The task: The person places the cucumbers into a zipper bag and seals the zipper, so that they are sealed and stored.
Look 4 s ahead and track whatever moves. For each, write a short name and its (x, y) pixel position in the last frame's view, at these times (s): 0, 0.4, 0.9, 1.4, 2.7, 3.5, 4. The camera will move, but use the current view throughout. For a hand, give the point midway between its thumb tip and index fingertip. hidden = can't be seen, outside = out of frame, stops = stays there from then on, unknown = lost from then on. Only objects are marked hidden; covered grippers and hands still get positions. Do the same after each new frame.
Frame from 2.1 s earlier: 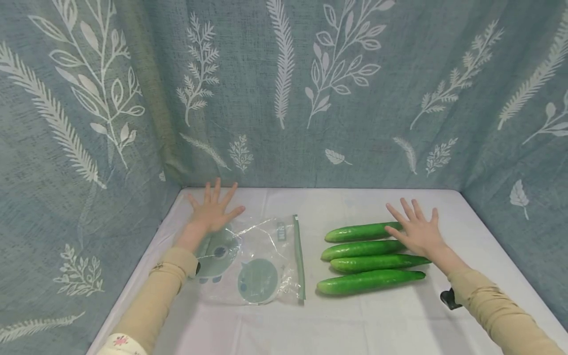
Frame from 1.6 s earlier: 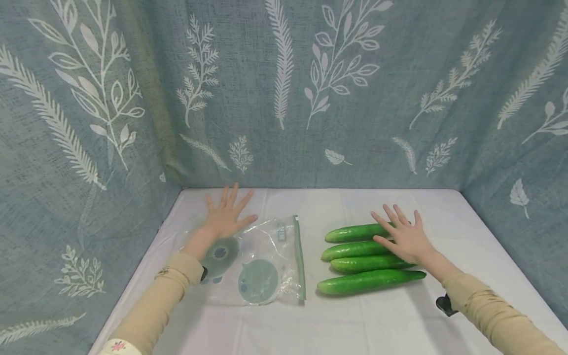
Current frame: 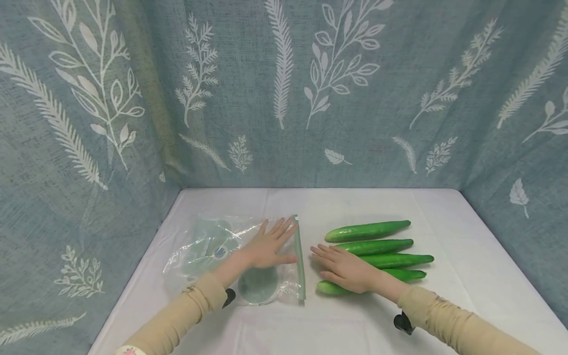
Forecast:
left hand: (286, 238) (288, 248) (288, 253) (290, 257) (278, 248) (272, 239) (271, 235)
right hand: (304, 260) (296, 266) (286, 271) (286, 272) (285, 267) (287, 262) (287, 262)

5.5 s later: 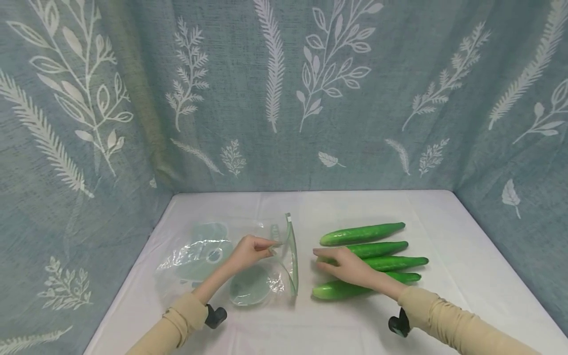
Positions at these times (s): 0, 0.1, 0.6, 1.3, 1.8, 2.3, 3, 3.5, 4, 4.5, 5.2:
green cucumber: (364, 289) (364, 289) (364, 289) (364, 289) (364, 289) (365, 284) (366, 285) (365, 285) (363, 282) (358, 265) (346, 265)
right hand: (303, 256) (308, 256) (335, 251) (388, 257) (403, 270) (392, 274) (390, 275) (392, 274) (392, 268) (386, 260) (376, 258)

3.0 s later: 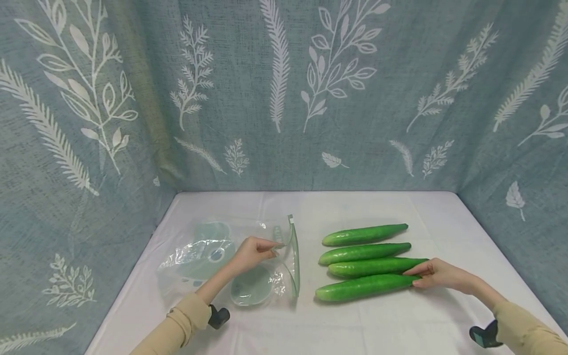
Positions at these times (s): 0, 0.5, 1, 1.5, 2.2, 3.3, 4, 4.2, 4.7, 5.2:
green cucumber: (369, 287) (368, 287) (366, 284) (361, 267) (348, 266) (320, 275) (301, 276) (295, 277) (281, 278) (269, 279)
right hand: (393, 277) (394, 276) (395, 269) (389, 262) (379, 259) (348, 262) (329, 265) (325, 268) (311, 270) (299, 273)

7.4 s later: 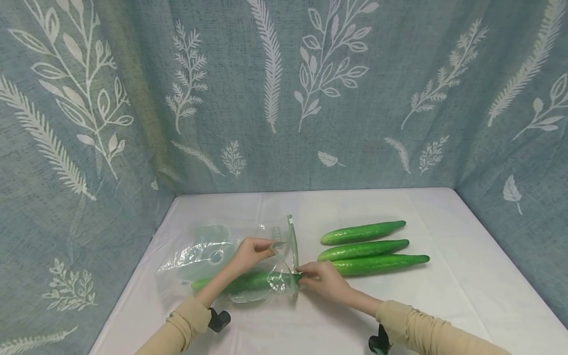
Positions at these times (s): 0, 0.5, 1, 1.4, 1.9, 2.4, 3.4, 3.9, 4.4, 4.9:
right hand: (285, 273) (293, 270) (310, 264) (328, 268) (359, 253) (394, 240) (400, 256) stops

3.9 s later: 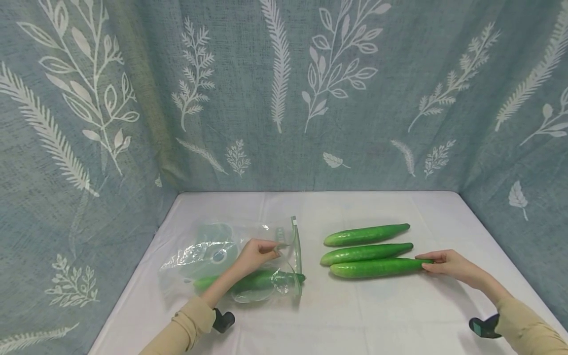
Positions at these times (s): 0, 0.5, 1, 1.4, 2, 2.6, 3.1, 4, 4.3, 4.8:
green cucumber: (381, 268) (382, 270) (381, 270) (381, 271) (381, 269) (376, 260) (379, 250) (368, 252) (365, 253) (356, 254)
right hand: (404, 260) (405, 262) (405, 262) (406, 263) (407, 259) (404, 254) (407, 249) (394, 250) (392, 251) (383, 250)

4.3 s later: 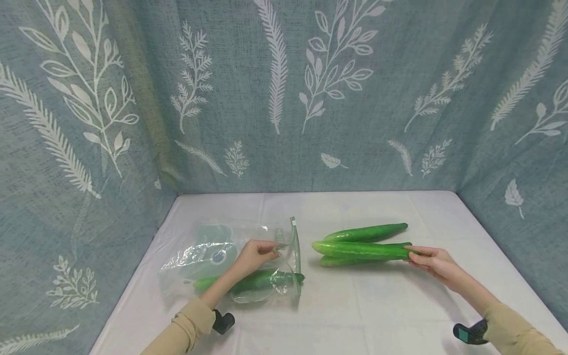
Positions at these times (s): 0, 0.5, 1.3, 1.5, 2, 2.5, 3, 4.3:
green cucumber: (363, 251) (354, 253) (338, 259) (333, 261) (321, 266) (306, 268) (294, 269) (261, 271)
right hand: (390, 250) (381, 249) (366, 252) (361, 254) (349, 257) (336, 259) (322, 262) (288, 268)

